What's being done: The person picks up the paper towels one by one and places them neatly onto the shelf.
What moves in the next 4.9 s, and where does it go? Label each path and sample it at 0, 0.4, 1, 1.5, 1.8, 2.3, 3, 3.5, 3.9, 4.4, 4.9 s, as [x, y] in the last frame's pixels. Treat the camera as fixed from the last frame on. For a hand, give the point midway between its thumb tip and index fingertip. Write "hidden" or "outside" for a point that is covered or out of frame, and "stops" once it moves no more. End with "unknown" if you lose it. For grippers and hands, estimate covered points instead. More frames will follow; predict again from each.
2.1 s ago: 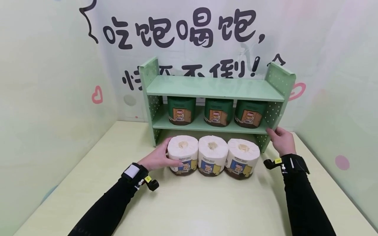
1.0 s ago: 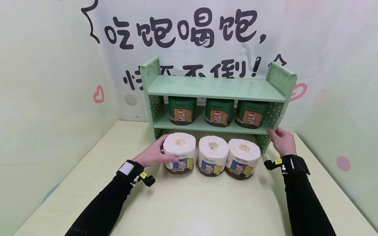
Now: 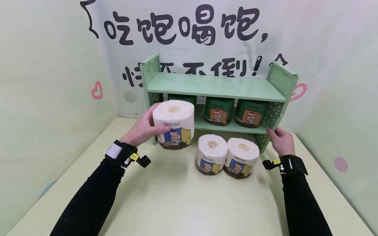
white wrapped paper roll: [174, 125] [174, 104] [175, 80] [178, 77] [176, 73] [175, 70] stops
left hand: [164, 116] [163, 93] [165, 69] [164, 66] [164, 63] [162, 62] [161, 63] [162, 72] [169, 91] [189, 124] [201, 144]

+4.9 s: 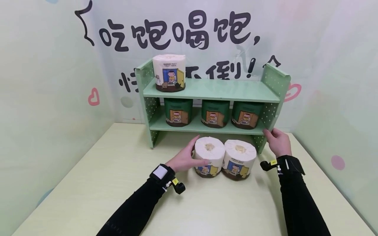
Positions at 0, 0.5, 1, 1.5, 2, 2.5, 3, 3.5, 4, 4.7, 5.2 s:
white wrapped paper roll: [209, 157] [208, 158] [207, 159] [205, 158] [204, 155] [205, 151] [208, 132] [211, 100] [211, 85] [211, 78] [210, 75]
left hand: [198, 147] [199, 154] [199, 154] [197, 152] [196, 149] [197, 143] [199, 123] [201, 88] [202, 76] [198, 72] [197, 71]

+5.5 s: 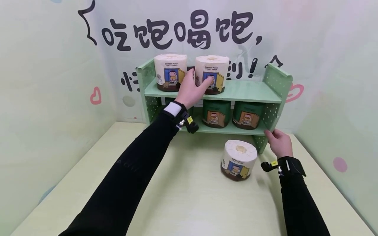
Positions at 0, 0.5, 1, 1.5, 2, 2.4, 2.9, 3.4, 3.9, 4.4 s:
left hand: [198, 73] [198, 89] [209, 123] [219, 140] [222, 149] [226, 156] [228, 156] [228, 156] [229, 154] [229, 148]

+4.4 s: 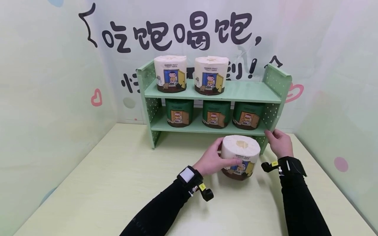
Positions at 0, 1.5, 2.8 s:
white wrapped paper roll: [240, 157] [260, 101] [256, 85]
left hand: [229, 149] [249, 87] [247, 77]

